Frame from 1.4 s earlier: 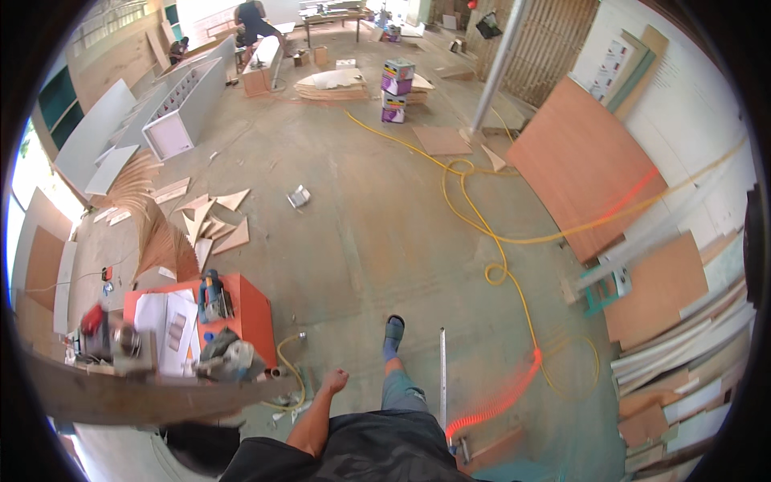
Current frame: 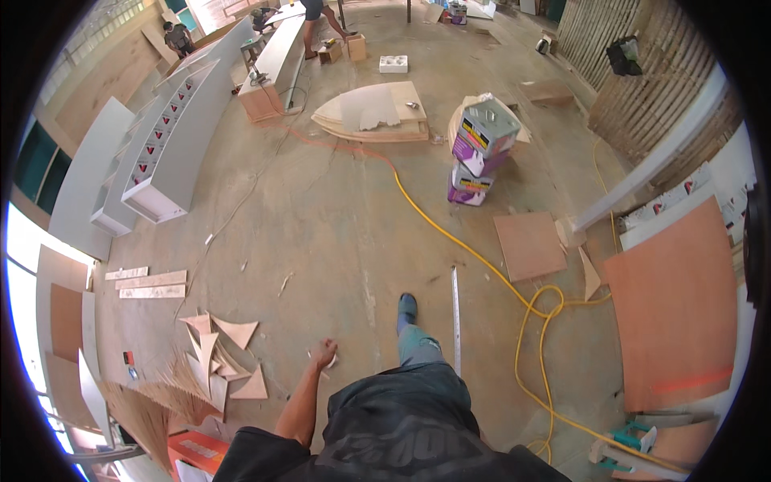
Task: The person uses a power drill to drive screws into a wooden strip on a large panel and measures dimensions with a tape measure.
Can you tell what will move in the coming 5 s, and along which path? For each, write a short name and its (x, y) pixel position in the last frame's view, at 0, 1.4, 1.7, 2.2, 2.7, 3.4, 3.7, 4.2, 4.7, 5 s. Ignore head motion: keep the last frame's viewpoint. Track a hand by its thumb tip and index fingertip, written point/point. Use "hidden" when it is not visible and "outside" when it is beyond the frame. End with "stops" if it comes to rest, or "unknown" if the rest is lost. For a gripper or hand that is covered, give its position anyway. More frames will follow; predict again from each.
black tape measure: (458, 361) (442, 140) (446, 114) (426, 110) (428, 106) (430, 112) (434, 118) stops
left hand: (333, 347)/(332, 347) (345, 137)/(342, 145) (356, 126)/(354, 134) (347, 109)/(347, 116) (347, 122)/(346, 129) (346, 125)/(345, 131) (345, 120)/(344, 125) stops
right hand: (462, 407)/(459, 408) (441, 151)/(439, 156) (442, 109)/(442, 114) (437, 114)/(439, 118) (431, 108)/(435, 113) (429, 114)/(432, 118) stops

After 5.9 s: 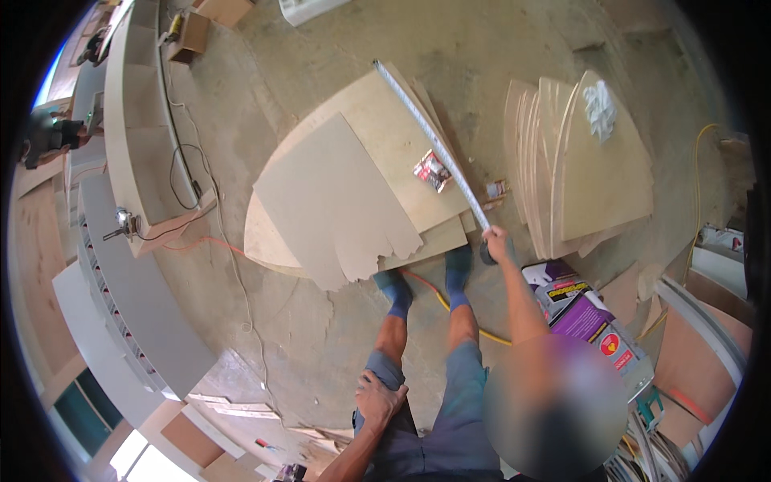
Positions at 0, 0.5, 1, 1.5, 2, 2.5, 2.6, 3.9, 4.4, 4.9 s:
black tape measure: (488, 252) (482, 237) (479, 241) (482, 249) (483, 243) (480, 246) (479, 244) (466, 411) (465, 225) (479, 232)
left hand: (402, 389)/(364, 375) (398, 392)/(365, 381) (396, 390)/(361, 378) (394, 388)/(360, 374) (393, 388)/(359, 373) (394, 388)/(361, 374) (395, 386)/(361, 373) (405, 374)/(381, 343) (393, 383)/(361, 360) (385, 374)/(359, 354)
right hand: (484, 231)/(484, 237) (480, 228)/(481, 234) (477, 231)/(478, 235) (480, 240)/(479, 243) (480, 234)/(483, 245) (476, 236)/(477, 246) (475, 235)/(477, 246) (477, 394)/(472, 396) (462, 198)/(463, 210) (473, 206)/(477, 218)

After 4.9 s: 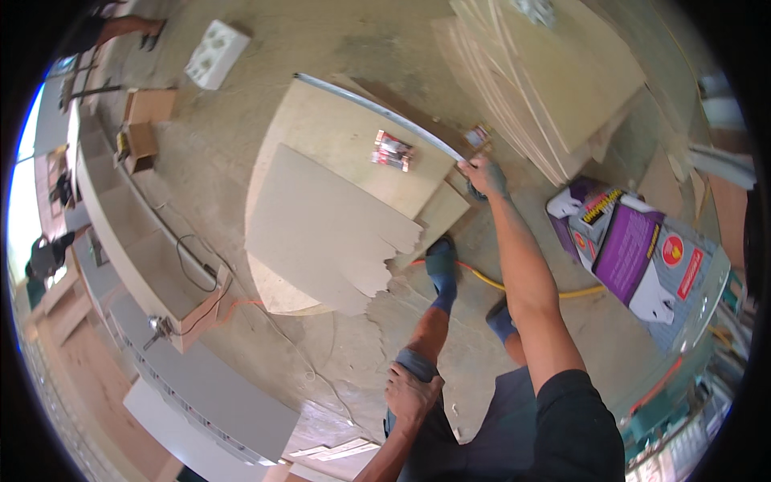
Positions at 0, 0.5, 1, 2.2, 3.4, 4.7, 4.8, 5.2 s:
black tape measure: (477, 187) (475, 203) (490, 214) (514, 445) (587, 460) (597, 473) stops
left hand: (433, 380)/(398, 369) (426, 379)/(390, 365) (435, 374)/(392, 357) (612, 375)/(610, 362) (640, 417)/(641, 410) (627, 445)/(629, 441) (628, 445)/(629, 441) (634, 456)/(635, 453)
right hand: (456, 162)/(468, 173) (462, 179)/(473, 192) (476, 188)/(480, 196) (528, 442)/(523, 440) (587, 463)/(587, 459) (598, 474)/(598, 472) stops

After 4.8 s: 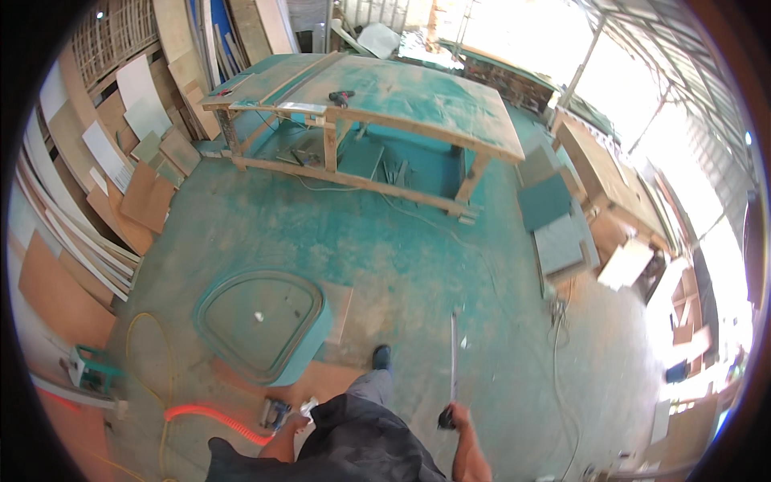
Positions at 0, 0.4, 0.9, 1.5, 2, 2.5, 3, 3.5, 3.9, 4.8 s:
black tape measure: (447, 418) (456, 363) (433, 194) (319, 119) (276, 95) (254, 98) (255, 100) (255, 100) (255, 100) (244, 91)
cordless power drill: (341, 96) (341, 96) (341, 96) (341, 96) (341, 96) (335, 109) (338, 110) (337, 110) (334, 107) (257, 95)
left hand: (308, 423)/(301, 424) (355, 263)/(349, 268) (331, 232)/(328, 243) (312, 118)/(321, 119) (277, 91)/(276, 96) (257, 98)/(252, 97) (273, 102)/(270, 102) (282, 102)/(279, 102) (278, 98)/(273, 98) (242, 87)/(245, 92)
right hand: (447, 404)/(442, 410) (451, 351)/(448, 361) (435, 184)/(430, 189) (317, 109)/(316, 114) (335, 114)/(347, 107) (334, 121)/(347, 116) (336, 121)/(350, 116) (334, 119)/(347, 116) (329, 114)/(340, 114) (256, 99)/(263, 98)

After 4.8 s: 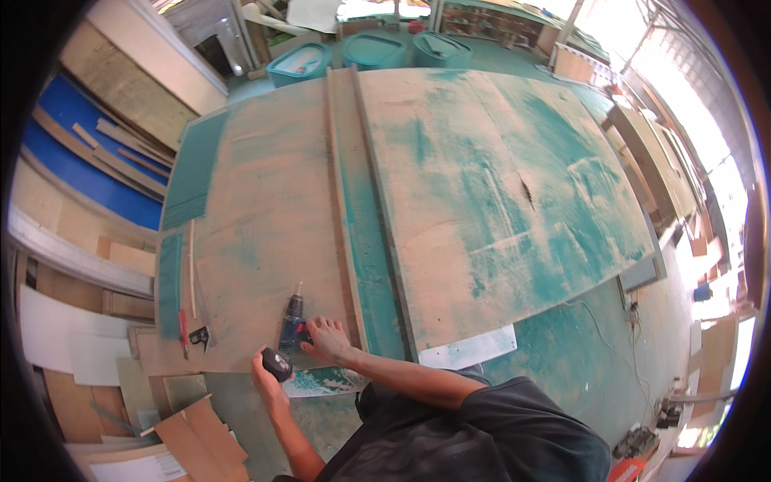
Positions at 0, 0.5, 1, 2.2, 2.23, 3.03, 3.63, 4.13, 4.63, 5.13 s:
black tape measure: (277, 364) (443, 264) (561, 214) (557, 201) (556, 201) (554, 201) (554, 202) (550, 211) (467, 248) (270, 307)
long wooden guide strip: (363, 205) (363, 205) (363, 205) (329, 198) (326, 198) (325, 193) (325, 189) (338, 202) (362, 213) (356, 198)
left hand: (257, 354)/(267, 346) (427, 259)/(431, 259) (405, 218)/(400, 220) (318, 262)/(303, 263) (316, 263)/(301, 263) (314, 263)/(306, 270) (314, 262)/(306, 268) (324, 264)/(317, 262) (349, 246)/(342, 247) (350, 247)/(344, 249)
right hand: (304, 341)/(310, 321) (434, 265)/(433, 264) (557, 221)/(552, 215) (555, 203)/(551, 202) (554, 202)/(551, 202) (553, 202)/(549, 201) (552, 203)/(548, 201) (550, 211)/(548, 212) (465, 227)/(457, 230) (266, 323)/(263, 314)

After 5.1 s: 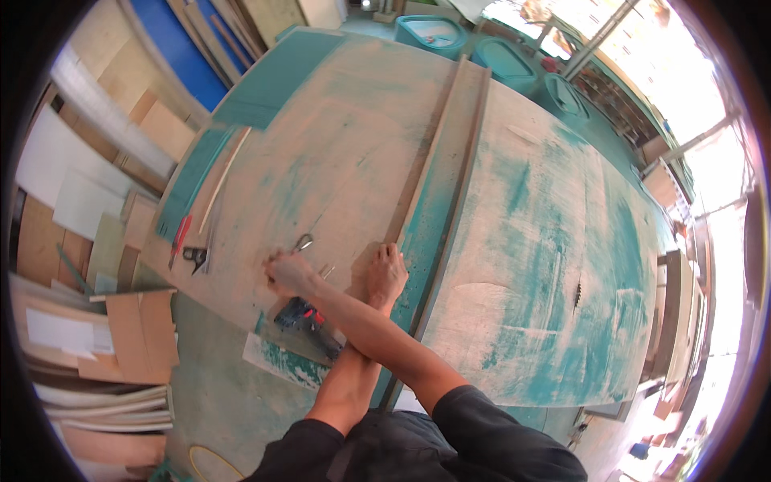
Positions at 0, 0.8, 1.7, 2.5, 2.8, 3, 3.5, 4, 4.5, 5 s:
cordless power drill: (301, 318) (303, 297) (487, 138) (485, 133) (484, 131) (482, 130) (489, 133) (477, 131) stops
left hand: (401, 254)/(392, 252) (405, 253)/(397, 251) (405, 252)/(395, 252) (404, 253)/(394, 254) (404, 254)/(394, 256) (403, 253)/(394, 255) (403, 254)/(394, 255) (415, 222)/(407, 221) stops
right hand: (272, 281)/(273, 269) (314, 330)/(295, 282) (481, 152)/(484, 154) (477, 142)/(480, 145) (475, 141)/(478, 143) (476, 140)/(479, 143) (480, 141)/(483, 146) (477, 147)/(479, 148) (475, 149)/(477, 151) (468, 148)/(476, 152)

